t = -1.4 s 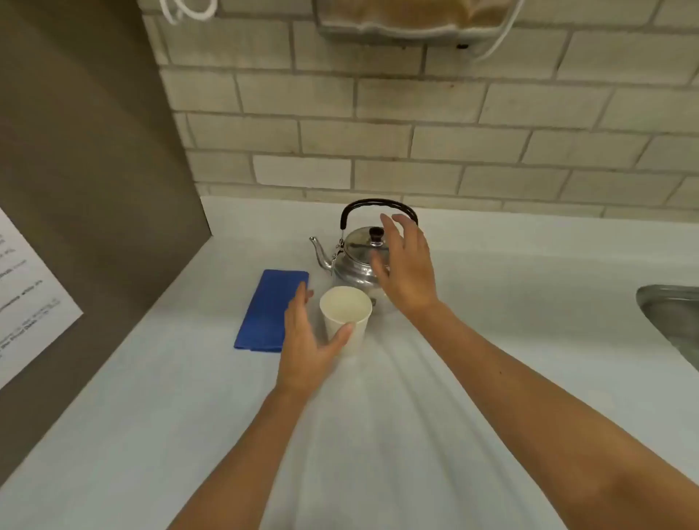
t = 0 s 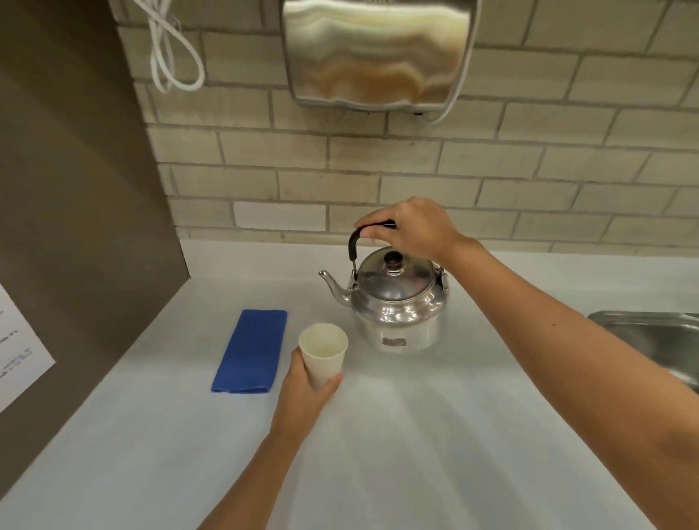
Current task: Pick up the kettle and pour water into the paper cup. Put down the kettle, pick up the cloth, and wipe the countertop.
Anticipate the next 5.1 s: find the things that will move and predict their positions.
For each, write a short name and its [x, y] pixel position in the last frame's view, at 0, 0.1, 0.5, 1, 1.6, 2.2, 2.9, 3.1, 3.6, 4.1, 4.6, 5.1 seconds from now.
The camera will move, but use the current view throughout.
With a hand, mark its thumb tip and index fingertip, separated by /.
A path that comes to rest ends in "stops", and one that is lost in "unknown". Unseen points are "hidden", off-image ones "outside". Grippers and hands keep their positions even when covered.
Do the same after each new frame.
silver kettle with black handle: [398, 301] [409, 310] [430, 316] [428, 316] [428, 313] [427, 313] [430, 313] [428, 312] [424, 308] [425, 309] [414, 300] [355, 300]
right hand: [362, 228]/[357, 221] [364, 236]/[358, 228] [351, 265]/[346, 257] [339, 277]/[334, 268] [331, 280]/[328, 271] [329, 280]/[325, 272] [330, 280]/[327, 271] [329, 278]/[324, 270] [324, 277]/[319, 269] [324, 280]/[321, 271] [370, 228]/[364, 222] [333, 241]/[331, 238]

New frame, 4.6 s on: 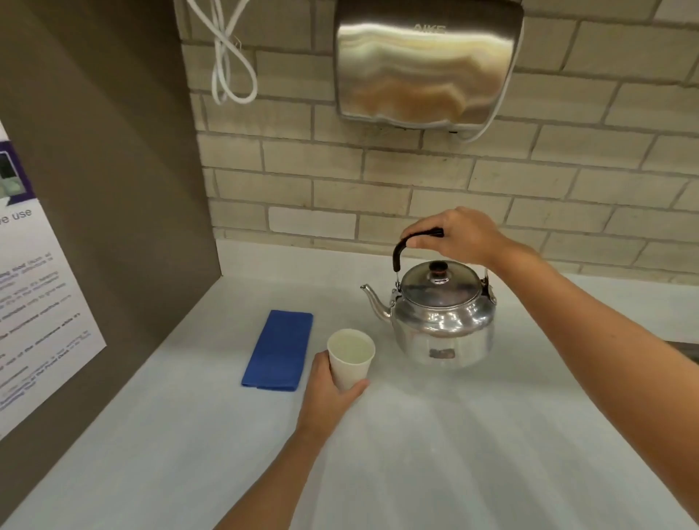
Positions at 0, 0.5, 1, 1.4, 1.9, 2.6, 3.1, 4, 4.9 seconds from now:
silver kettle with black handle: [441, 311] [380, 308] [373, 312] stops
folded blue cloth: [278, 350] [278, 350] [278, 350] [278, 350] [281, 352] [335, 511] [458, 495] [430, 483] [237, 429]
left hand: [370, 381]/[341, 354] [369, 383]/[341, 357] [369, 385]/[341, 353] [295, 359]/[303, 333] [295, 337]/[296, 318] [342, 481]/[319, 439] [466, 461]/[429, 426] [445, 448]/[421, 408] [256, 403]/[229, 387]
right hand: [405, 239]/[398, 233] [364, 250]/[361, 246] [364, 257]/[359, 242] [406, 364]/[400, 345] [401, 393]/[400, 372] [413, 407]/[404, 386] [473, 397]/[461, 374] [479, 378]/[481, 362] [433, 401]/[432, 379]

